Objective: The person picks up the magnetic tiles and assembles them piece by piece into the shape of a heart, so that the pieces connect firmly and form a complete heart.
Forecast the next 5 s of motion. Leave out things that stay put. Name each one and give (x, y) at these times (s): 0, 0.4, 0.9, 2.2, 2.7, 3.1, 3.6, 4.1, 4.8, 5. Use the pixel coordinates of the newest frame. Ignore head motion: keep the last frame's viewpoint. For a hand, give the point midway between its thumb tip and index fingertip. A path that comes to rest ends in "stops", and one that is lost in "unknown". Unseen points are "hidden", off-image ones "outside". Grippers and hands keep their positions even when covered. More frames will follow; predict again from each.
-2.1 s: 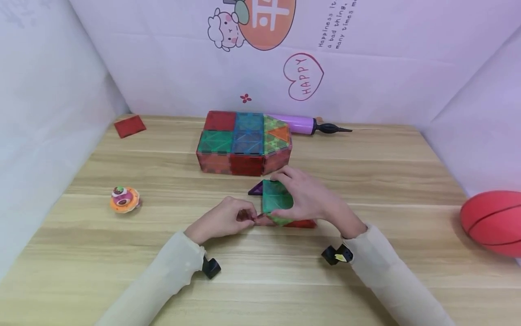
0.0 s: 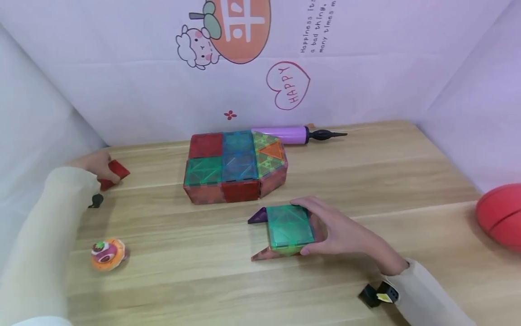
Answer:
red square magnetic tile: (115, 173) (108, 151) (129, 169) (245, 238) (240, 246) (236, 246) (209, 244) (188, 222) (202, 230) (206, 233)
small green, pink and purple tile assembly: (289, 231) (287, 230) (282, 229) (280, 232) (277, 237) (273, 239) (244, 233) (222, 211) (219, 203) (220, 203)
left hand: (117, 173) (115, 154) (142, 173) (260, 231) (256, 238) (247, 235) (223, 235) (203, 214) (184, 186) (191, 178)
right hand: (298, 227) (296, 225) (291, 224) (306, 219) (304, 222) (300, 225) (271, 227) (254, 206) (252, 198) (252, 198)

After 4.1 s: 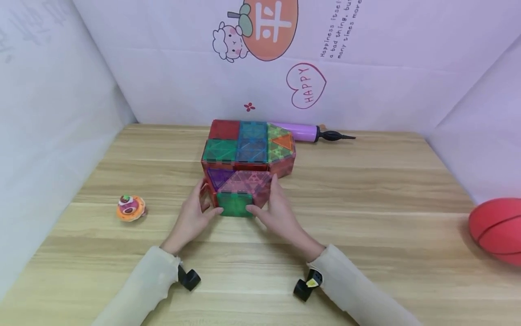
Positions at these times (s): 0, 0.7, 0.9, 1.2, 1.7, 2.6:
red square magnetic tile: (208, 193) (220, 201) (224, 204) (229, 207) (253, 213) (314, 202)
small green, pink and purple tile assembly: (237, 190) (235, 182) (236, 183) (250, 191) (273, 194) (313, 177)
large multicolored magnetic tile assembly: (248, 149) (248, 149) (248, 149) (250, 153) (250, 162) (265, 177)
left hand: (220, 191) (205, 164) (212, 158) (222, 176) (212, 164) (229, 188)
right hand: (266, 188) (265, 181) (265, 180) (273, 180) (298, 193) (334, 181)

